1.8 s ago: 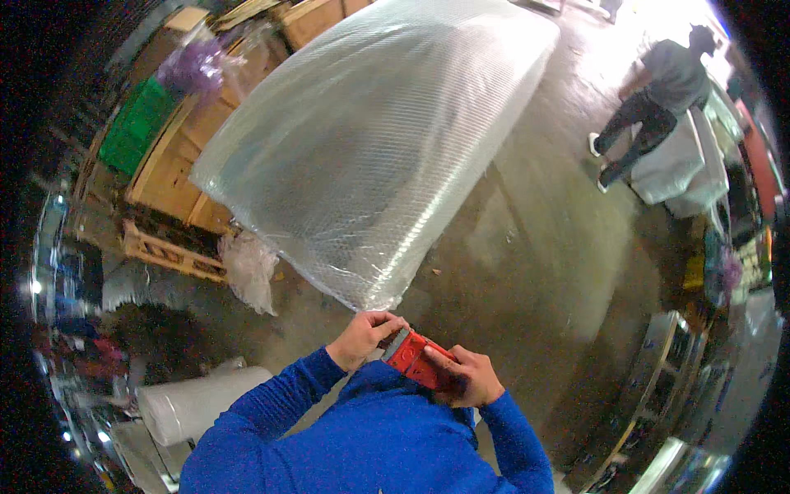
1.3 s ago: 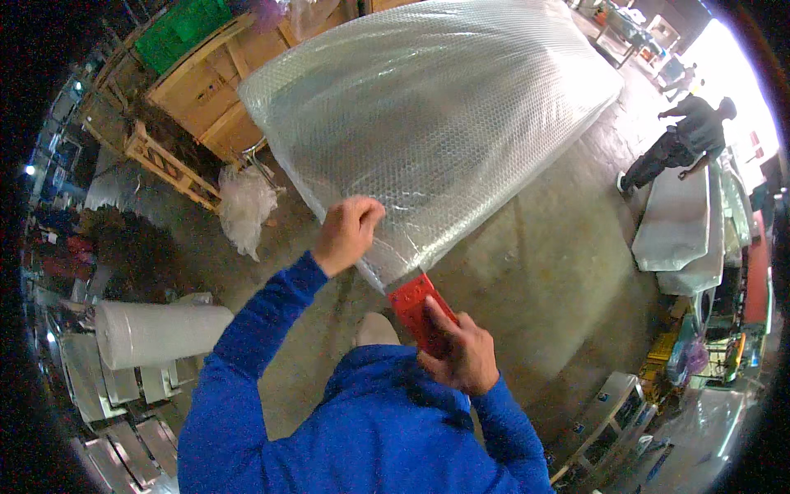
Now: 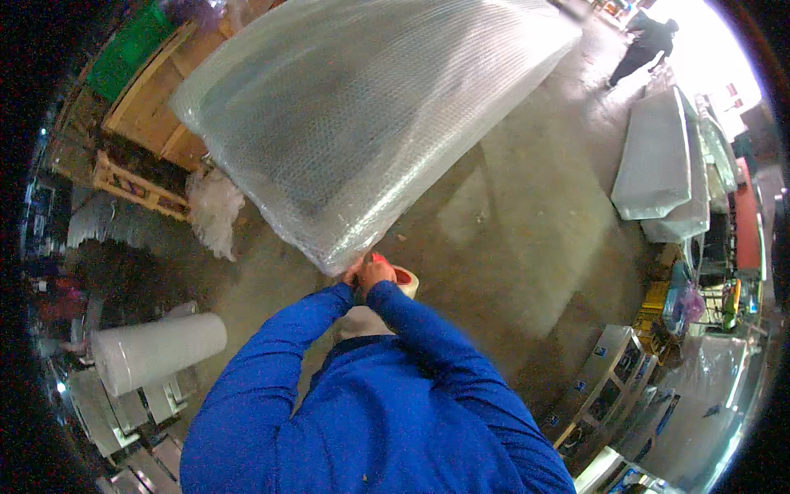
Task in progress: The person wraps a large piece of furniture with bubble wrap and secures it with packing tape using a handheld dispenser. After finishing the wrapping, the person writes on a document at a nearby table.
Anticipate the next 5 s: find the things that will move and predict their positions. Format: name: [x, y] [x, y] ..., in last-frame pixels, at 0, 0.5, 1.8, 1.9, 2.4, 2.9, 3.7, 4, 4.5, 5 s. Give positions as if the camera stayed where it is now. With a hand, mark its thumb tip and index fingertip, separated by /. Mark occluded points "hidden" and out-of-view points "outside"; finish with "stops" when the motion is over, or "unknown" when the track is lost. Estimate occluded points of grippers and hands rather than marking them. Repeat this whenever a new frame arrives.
red packing tape dispenser: [393, 275] [439, 299] [458, 215] [457, 221] [428, 219] [475, 219] [519, 140] [505, 156] [479, 175] [514, 173]
left hand: [360, 271]/[370, 255] [403, 281]/[395, 284] [406, 149]/[401, 116] [419, 177]/[420, 144] [406, 210]/[419, 189] [423, 233]/[418, 220] [481, 87]/[477, 87] [478, 93]/[485, 73] [451, 169]/[460, 154] [500, 109]/[484, 76]
right hand: [369, 280]/[371, 278] [431, 322]/[444, 291] [461, 243]/[457, 200] [460, 245]/[456, 204] [422, 230]/[416, 213] [474, 237]/[475, 211] [524, 168]/[522, 128] [507, 179]/[504, 145] [475, 193]/[469, 180] [513, 187]/[512, 172]

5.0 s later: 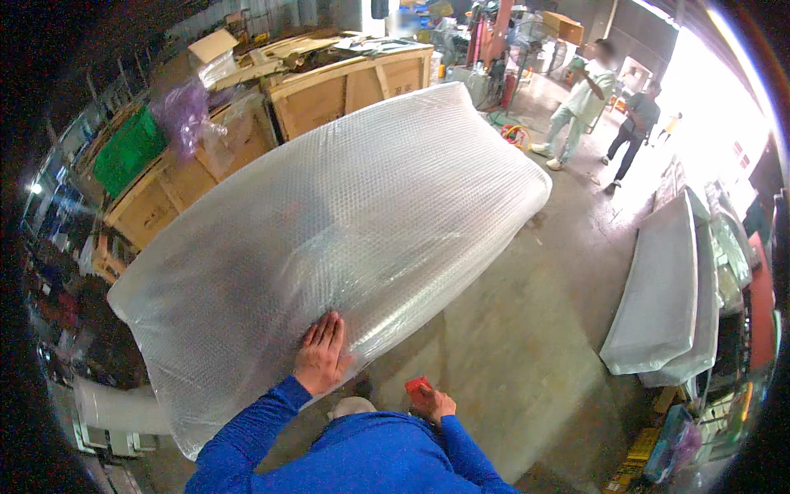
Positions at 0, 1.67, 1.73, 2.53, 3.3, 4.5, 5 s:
red packing tape dispenser: [420, 391] [480, 327] [476, 332] [489, 324] [533, 252] [482, 278] [524, 279]
left hand: [357, 360]/[342, 319] [450, 269]/[458, 246] [450, 294]/[461, 270] [461, 316]/[450, 312] [509, 218]/[503, 225] [456, 275]/[460, 266] [506, 251]/[496, 268]
right hand: [411, 408]/[420, 388] [479, 345]/[477, 318] [475, 346]/[473, 321] [486, 340]/[488, 320] [535, 277]/[535, 242] [467, 272]/[468, 275] [523, 292]/[526, 278]

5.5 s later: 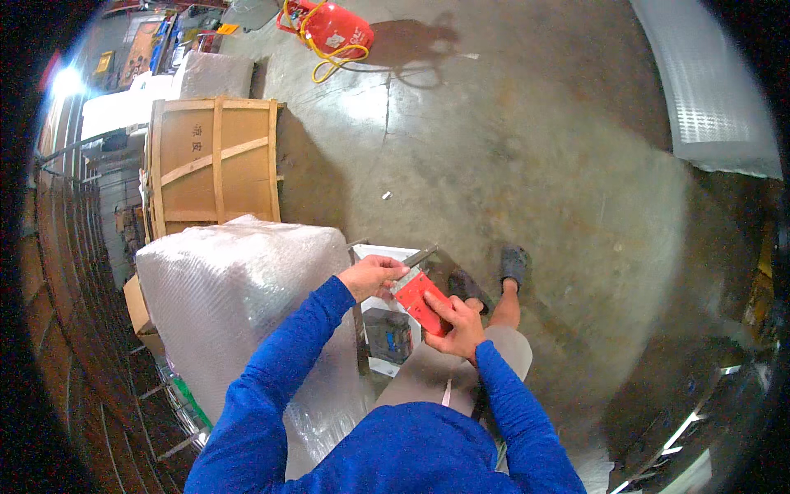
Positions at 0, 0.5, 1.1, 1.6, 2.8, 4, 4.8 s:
red packing tape dispenser: [422, 303] [466, 319] [461, 354] [446, 311] [493, 321] [516, 332] [465, 327]
left hand: [405, 265]/[406, 274] [449, 299]/[453, 309] [425, 328]/[428, 336] [452, 316]/[450, 317] [444, 271]/[460, 269] [425, 266]/[426, 250] [438, 294]/[468, 299]
right hand: [429, 335]/[427, 294] [468, 345]/[469, 313] [471, 386]/[463, 349] [456, 355]/[449, 323] [484, 363]/[504, 326] [510, 354]/[525, 323] [473, 363]/[485, 335]

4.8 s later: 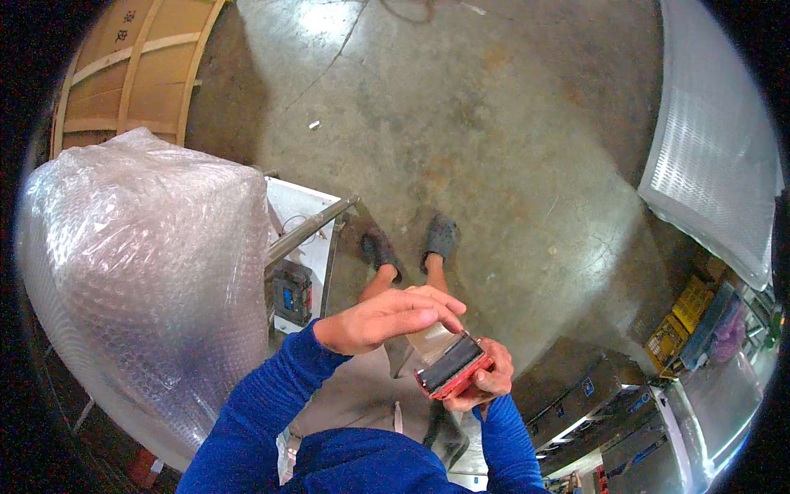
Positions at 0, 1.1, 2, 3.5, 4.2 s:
red packing tape dispenser: [449, 362] [477, 346] [461, 345] [308, 271] [297, 300]
left hand: [431, 323]/[459, 326] [459, 347]/[448, 324] [414, 290]/[418, 284] [273, 121]/[274, 114] [228, 160]/[235, 144]
right hand: [441, 394]/[474, 374] [499, 383]/[488, 331] [481, 383]/[483, 315] [330, 276]/[320, 236] [310, 313]/[302, 267]

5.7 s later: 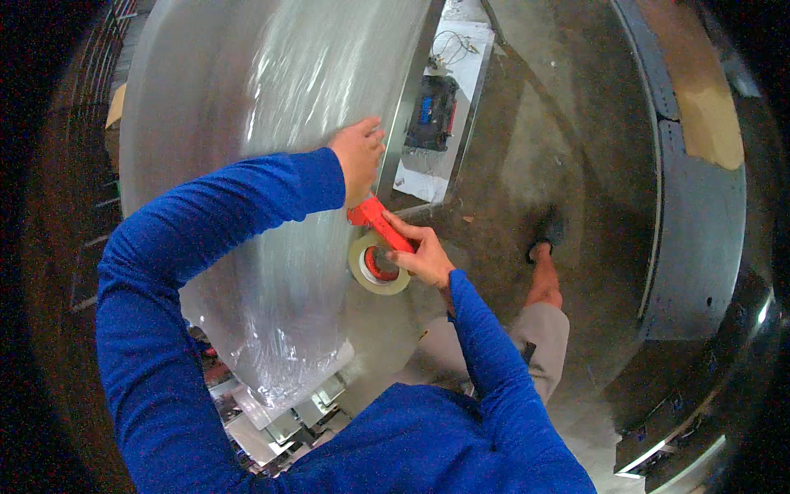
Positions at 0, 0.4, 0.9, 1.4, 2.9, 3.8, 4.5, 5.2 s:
red packing tape dispenser: [379, 245] [369, 343] [352, 366] [351, 364] [512, 290] [616, 62] outside outside
left hand: [362, 184]/[372, 159] [356, 326]/[363, 302] [364, 397]/[366, 380] [348, 352]/[342, 335] [380, 182]/[370, 192] outside outside outside
right hand: [392, 260]/[385, 218] [373, 347]/[371, 312] [364, 387]/[360, 370] [348, 380]/[350, 369] [502, 318]/[515, 286] [618, 76]/[622, 69] outside unknown

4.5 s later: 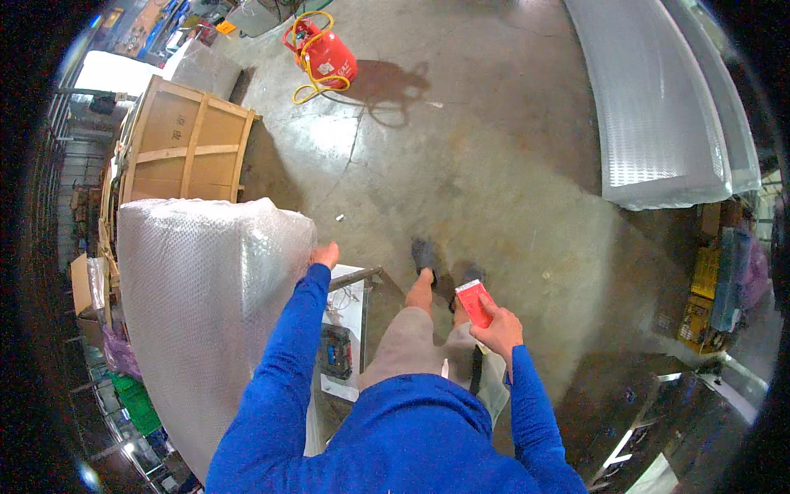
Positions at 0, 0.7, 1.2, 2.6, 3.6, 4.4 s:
red packing tape dispenser: [475, 305] [399, 295] [347, 286] [330, 416] outside outside
left hand: [335, 240]/[326, 250] [388, 257]/[390, 269] [306, 223]/[300, 221] [292, 413]/[292, 398] outside outside/[318, 489]
right hand: [473, 328]/[483, 297] [409, 329]/[406, 283] [356, 286]/[354, 266] [337, 422]/[330, 400] outside/[328, 489] outside

